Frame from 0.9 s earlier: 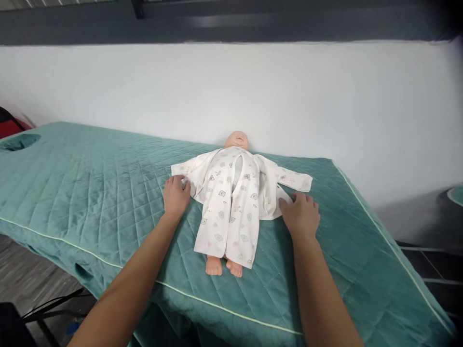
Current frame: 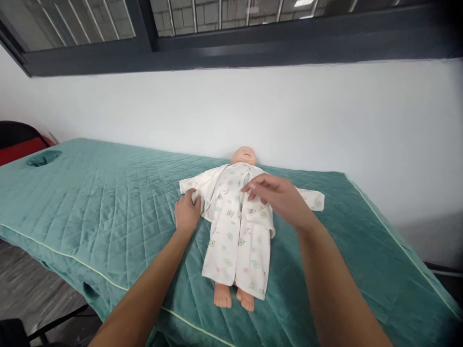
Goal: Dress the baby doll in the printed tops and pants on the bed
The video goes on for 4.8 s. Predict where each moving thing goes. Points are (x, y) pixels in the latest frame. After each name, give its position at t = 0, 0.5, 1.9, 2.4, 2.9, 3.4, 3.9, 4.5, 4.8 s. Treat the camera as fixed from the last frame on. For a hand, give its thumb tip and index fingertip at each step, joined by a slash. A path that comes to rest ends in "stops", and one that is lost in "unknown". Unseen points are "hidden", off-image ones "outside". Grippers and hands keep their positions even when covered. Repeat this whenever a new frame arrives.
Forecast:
white printed baby top: (244, 186) (243, 188) (243, 195) stops
left hand: (199, 196)/(196, 189) (214, 201)/(223, 188) (238, 165)/(239, 166) (244, 160)/(244, 162) (245, 165)/(245, 164) (246, 165)/(247, 164) (242, 168)/(248, 164) (239, 167)/(246, 166) (238, 166)/(247, 165)
right hand: (251, 182)/(247, 190) (254, 169)/(252, 172) (252, 168)/(246, 167) (251, 169)/(246, 164) (249, 167)/(245, 163) (248, 171)/(246, 166) (249, 168)/(249, 168) (250, 168)/(244, 168) (248, 170)/(241, 167)

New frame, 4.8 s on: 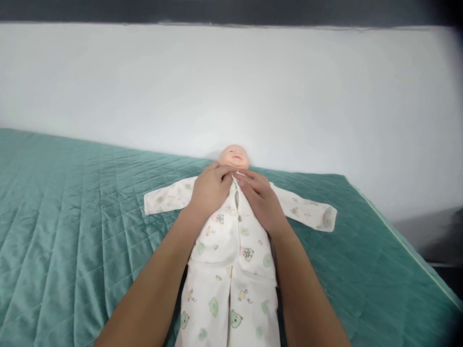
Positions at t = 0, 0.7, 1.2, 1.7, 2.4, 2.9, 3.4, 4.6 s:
left hand: (228, 174)/(240, 171) (231, 200)/(238, 190) (233, 190)/(234, 189) (233, 191)/(231, 194) (237, 190)/(236, 188) (235, 190)/(235, 191) (236, 189)/(236, 194) (242, 190)/(237, 196)
right hand: (242, 180)/(231, 175) (242, 222)/(243, 196) (242, 204)/(237, 195) (238, 200)/(239, 195) (243, 193)/(243, 189) (240, 197)/(240, 190) (237, 200)/(242, 191) (238, 198)/(237, 189)

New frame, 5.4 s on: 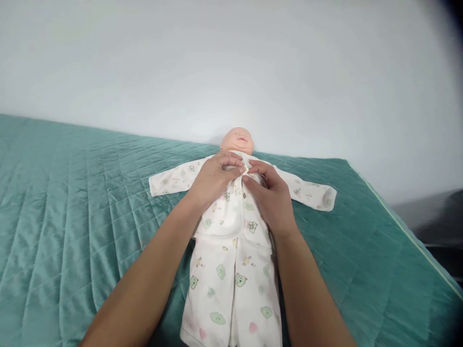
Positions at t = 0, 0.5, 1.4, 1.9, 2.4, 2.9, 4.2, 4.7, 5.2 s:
left hand: (245, 168)/(247, 170) (243, 168)/(248, 175) (241, 175)/(246, 167) (242, 175)/(244, 164) (237, 168)/(250, 168) (229, 168)/(247, 167) (243, 200)/(238, 199) (240, 194)/(235, 193) (242, 194)/(238, 195)
right hand: (246, 177)/(249, 173) (250, 174)/(250, 175) (249, 174)/(249, 174) (249, 174)/(249, 173) (255, 173)/(252, 172) (253, 180)/(248, 180) (242, 202)/(247, 198) (244, 200)/(245, 201) (255, 193)/(257, 197)

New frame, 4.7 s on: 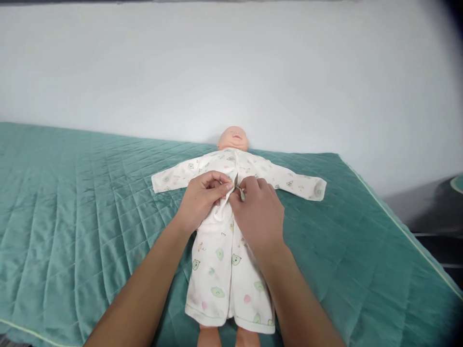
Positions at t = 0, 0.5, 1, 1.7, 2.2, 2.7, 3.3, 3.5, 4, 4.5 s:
left hand: (235, 184)/(230, 184) (236, 184)/(234, 185) (238, 185)/(238, 186) (239, 186)/(235, 185) (239, 183)/(236, 186) (234, 189)/(236, 186) (230, 192)/(234, 182) (235, 192)/(235, 186) (235, 186)/(229, 201) (206, 182)/(210, 178)
right hand: (240, 191)/(240, 192) (249, 184)/(250, 187) (241, 184)/(241, 183) (236, 190)/(239, 187) (239, 190)/(238, 187) (238, 191)/(238, 188) (241, 189)/(241, 185) (241, 189)/(241, 186) (244, 188)/(242, 186) (254, 189)/(258, 174)

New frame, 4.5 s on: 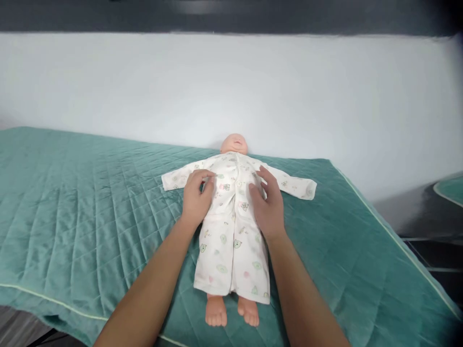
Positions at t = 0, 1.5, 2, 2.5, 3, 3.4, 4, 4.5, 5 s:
left hand: (212, 180)/(215, 177) (195, 210)/(200, 209) (197, 211)/(202, 211) (197, 210)/(201, 210) (190, 271)/(196, 263) (196, 280)/(199, 282) (180, 284)/(186, 279) (173, 188)/(171, 172) (160, 178)/(163, 165)
right hand: (252, 186)/(256, 173) (241, 217)/(236, 215) (245, 217)/(240, 215) (252, 247)/(247, 249) (257, 302)/(257, 282) (263, 313)/(255, 309) (273, 316)/(265, 308) (301, 199)/(320, 187) (299, 193)/(309, 183)

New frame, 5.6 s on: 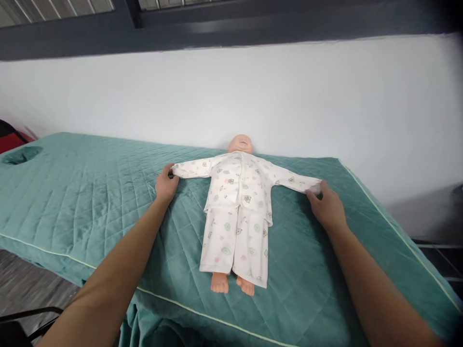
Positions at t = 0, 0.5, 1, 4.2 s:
right hand: (308, 190)/(322, 180) (313, 190)/(315, 182) (320, 188)/(324, 179) unknown

